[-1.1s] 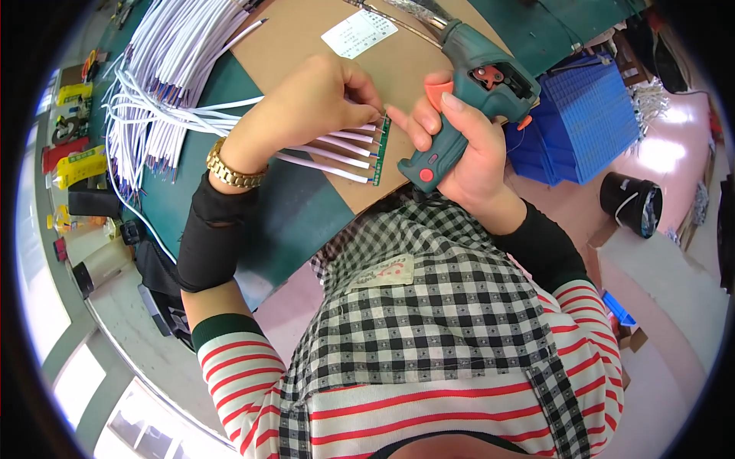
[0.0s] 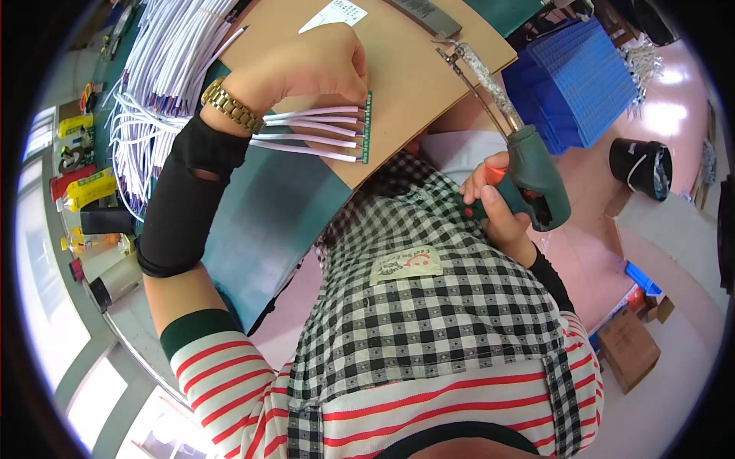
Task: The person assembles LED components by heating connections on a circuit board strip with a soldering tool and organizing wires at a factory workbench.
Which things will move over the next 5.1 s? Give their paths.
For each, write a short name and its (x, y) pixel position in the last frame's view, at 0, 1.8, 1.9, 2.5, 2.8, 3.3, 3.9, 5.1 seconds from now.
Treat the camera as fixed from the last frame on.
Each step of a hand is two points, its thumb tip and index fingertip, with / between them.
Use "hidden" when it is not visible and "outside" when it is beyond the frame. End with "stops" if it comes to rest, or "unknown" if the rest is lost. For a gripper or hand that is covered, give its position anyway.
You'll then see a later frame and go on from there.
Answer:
green soldering gun: (531, 161) (448, 158) (447, 158) (445, 155) (446, 158) (473, 164) (495, 155) (497, 152)
green circuit strip with attached white wires: (366, 127) (332, 133) (331, 132) (331, 134) (331, 134) (332, 134) (332, 134) (334, 83)
left hand: (361, 93)/(349, 88) (320, 107)/(304, 109) (321, 106)/(305, 108) (323, 106)/(304, 107) (323, 106)/(304, 107) (324, 108)/(303, 109) (325, 109)/(303, 109) (311, 69)/(306, 65)
right hand: (484, 192)/(488, 155) (432, 191)/(432, 179) (432, 191)/(432, 180) (431, 191)/(432, 183) (429, 191)/(434, 184) (438, 196)/(432, 176) (459, 186)/(459, 158) (459, 185)/(461, 155)

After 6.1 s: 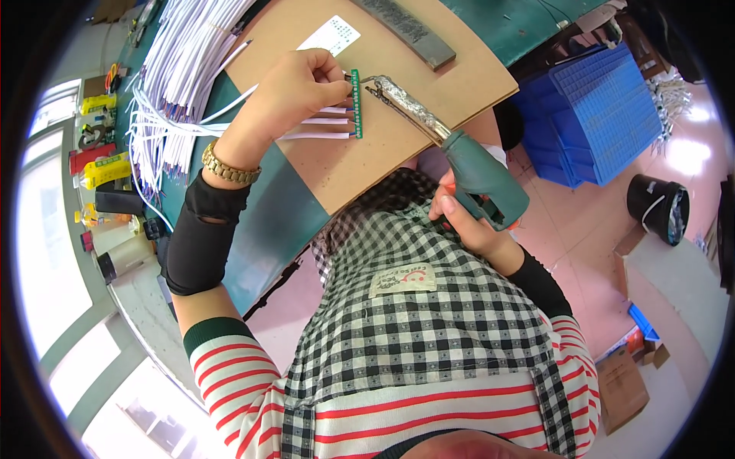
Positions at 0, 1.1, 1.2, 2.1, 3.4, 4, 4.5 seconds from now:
green soldering gun: (471, 161) (483, 173) (484, 173) (491, 177) (481, 177) (467, 173) (457, 187)
left hand: (345, 89)/(333, 90) (345, 90)/(333, 90) (345, 89)/(333, 90) (324, 100)/(325, 96) (348, 95)/(331, 95) stops
right hand: (443, 200)/(442, 180) (446, 206)/(443, 180) (451, 208)/(448, 179) (456, 208)/(459, 180) (447, 213)/(445, 187) (437, 207)/(437, 201) (436, 219)/(435, 205)

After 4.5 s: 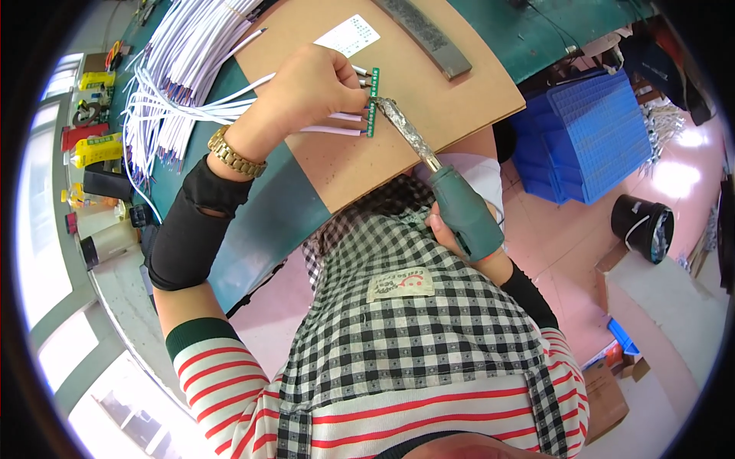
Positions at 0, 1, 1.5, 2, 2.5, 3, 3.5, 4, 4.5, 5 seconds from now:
green soldering gun: (455, 196) (494, 200) (492, 198) (493, 198) (481, 204) (470, 201) (484, 209) (496, 204) (509, 203) (507, 202)
left hand: (359, 97)/(341, 96) (350, 98)/(342, 94) (343, 108)/(345, 99) (352, 103)/(354, 100) (357, 106)/(348, 99) (360, 112)/(346, 102) (359, 110)/(346, 104) (359, 111)/(347, 104) (357, 110)/(351, 97) (350, 124)/(350, 112)
right hand: (431, 225)/(432, 212) (455, 221)/(457, 193) (452, 222)/(454, 195) (454, 224)/(458, 195) (446, 233)/(445, 216) (435, 234)/(439, 225) (445, 234)/(444, 214) (458, 234)/(460, 199) (468, 232)/(473, 202) (467, 230)/(473, 202)

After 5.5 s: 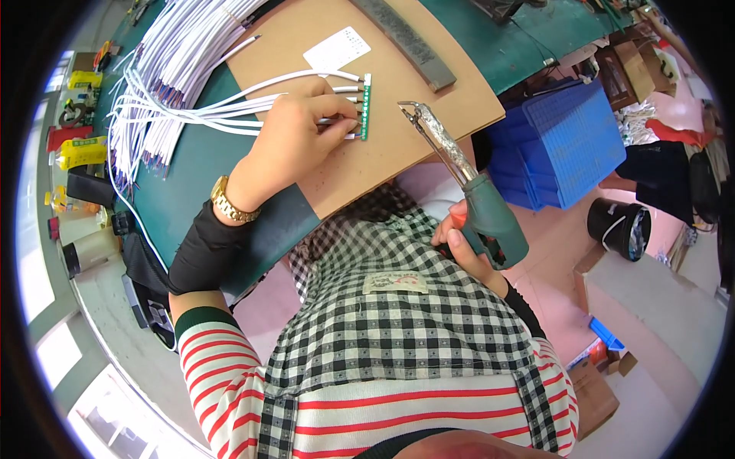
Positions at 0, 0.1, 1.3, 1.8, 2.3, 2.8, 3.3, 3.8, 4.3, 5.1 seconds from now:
green soldering gun: (486, 205) (484, 203) (461, 213) (477, 212) (481, 210) (479, 213) (480, 216) (482, 217) (478, 216) (470, 220)
green circuit strip with attached white wires: (365, 108) (367, 106) (368, 106) (369, 106) (369, 107) (369, 106) (375, 98) stops
left hand: (346, 124)/(350, 117) (348, 123)/(350, 115) (353, 123)/(350, 116) (354, 123)/(351, 118) (355, 125)/(350, 121) (348, 147)/(353, 131) (344, 131)/(358, 120) (354, 123)/(361, 116) (357, 122)/(356, 117) (355, 123)/(350, 118)
right hand: (448, 234)/(452, 206) (445, 235)/(449, 206) (429, 240)/(430, 236) (441, 243)/(443, 209) (444, 240)/(448, 209) (441, 244)/(442, 212) (443, 243)/(445, 215) (445, 244)/(446, 214) (442, 244)/(443, 226) (434, 245)/(438, 241)

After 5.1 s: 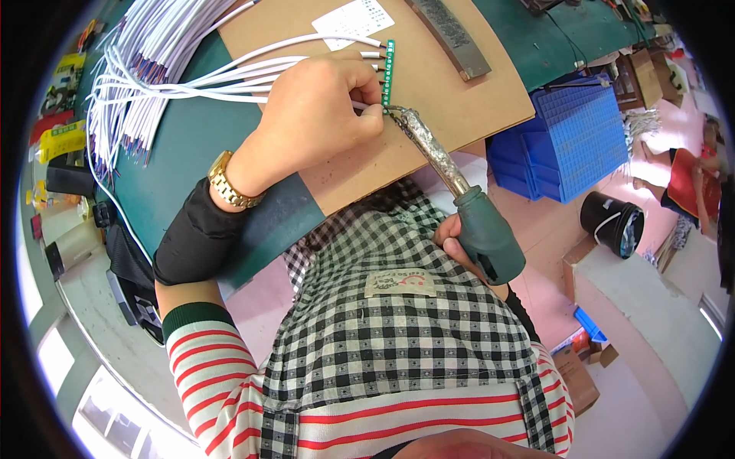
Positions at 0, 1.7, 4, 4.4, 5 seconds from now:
green soldering gun: (479, 217) (487, 210) (543, 183) (536, 205) (548, 170)
right hand: (439, 242)/(443, 237) (449, 242)/(452, 211) (506, 201)/(510, 175) (489, 220)/(494, 193) (501, 184)/(511, 159)

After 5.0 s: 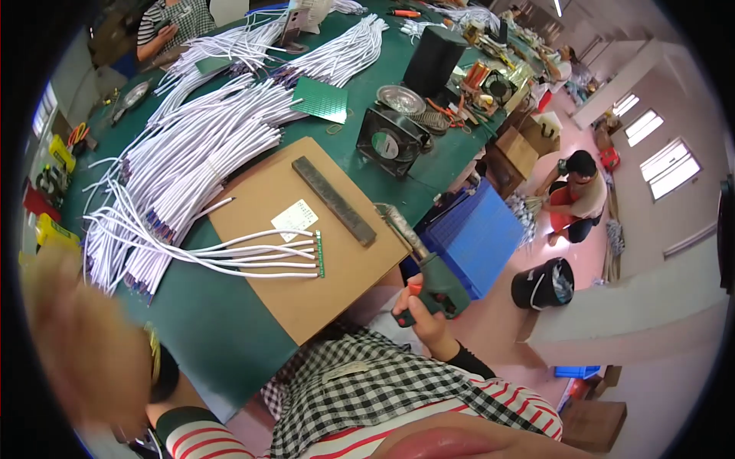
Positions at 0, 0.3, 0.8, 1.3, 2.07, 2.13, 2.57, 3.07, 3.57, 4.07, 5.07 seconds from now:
green soldering gun: (438, 275) (448, 278) (452, 277) (431, 260) (448, 266) (444, 263) (433, 268) (427, 274) (415, 279) (388, 258) (409, 271)
single white wire: (214, 208) (214, 208) (214, 208) (214, 208) (214, 208) (214, 208) (222, 196) (261, 246) (316, 305) (338, 316) (301, 361)
right hand: (410, 298)/(411, 280) (420, 304)/(420, 283) (426, 298)/(426, 280) (407, 286)/(405, 267) (421, 292)/(420, 272) (420, 290)/(419, 270) (407, 296)/(406, 277) (404, 301)/(401, 282) (390, 310)/(387, 289) (357, 303)/(359, 271) (362, 307)/(367, 274)

